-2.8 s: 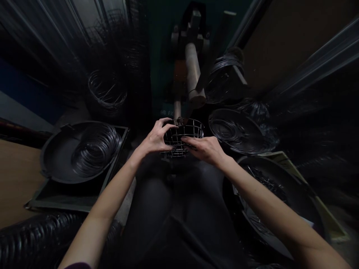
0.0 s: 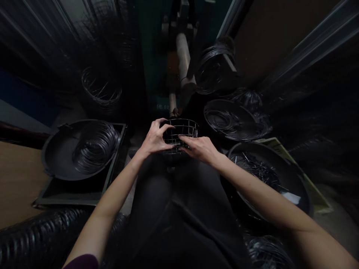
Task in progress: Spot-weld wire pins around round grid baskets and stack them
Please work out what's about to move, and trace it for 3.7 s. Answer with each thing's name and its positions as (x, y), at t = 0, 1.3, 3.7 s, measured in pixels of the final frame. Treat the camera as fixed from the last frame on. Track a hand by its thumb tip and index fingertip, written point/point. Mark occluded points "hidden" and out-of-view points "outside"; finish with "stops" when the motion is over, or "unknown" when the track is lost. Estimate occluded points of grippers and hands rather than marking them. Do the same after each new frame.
round wire grid basket: (179, 134) (176, 123) (176, 123)
short wire pin: (182, 142) (184, 123) hidden
left hand: (174, 145)/(174, 129) (174, 126)/(171, 110) (167, 160)/(173, 140)
right hand: (182, 147)/(178, 137) (186, 122)/(186, 122) (194, 113)/(188, 114)

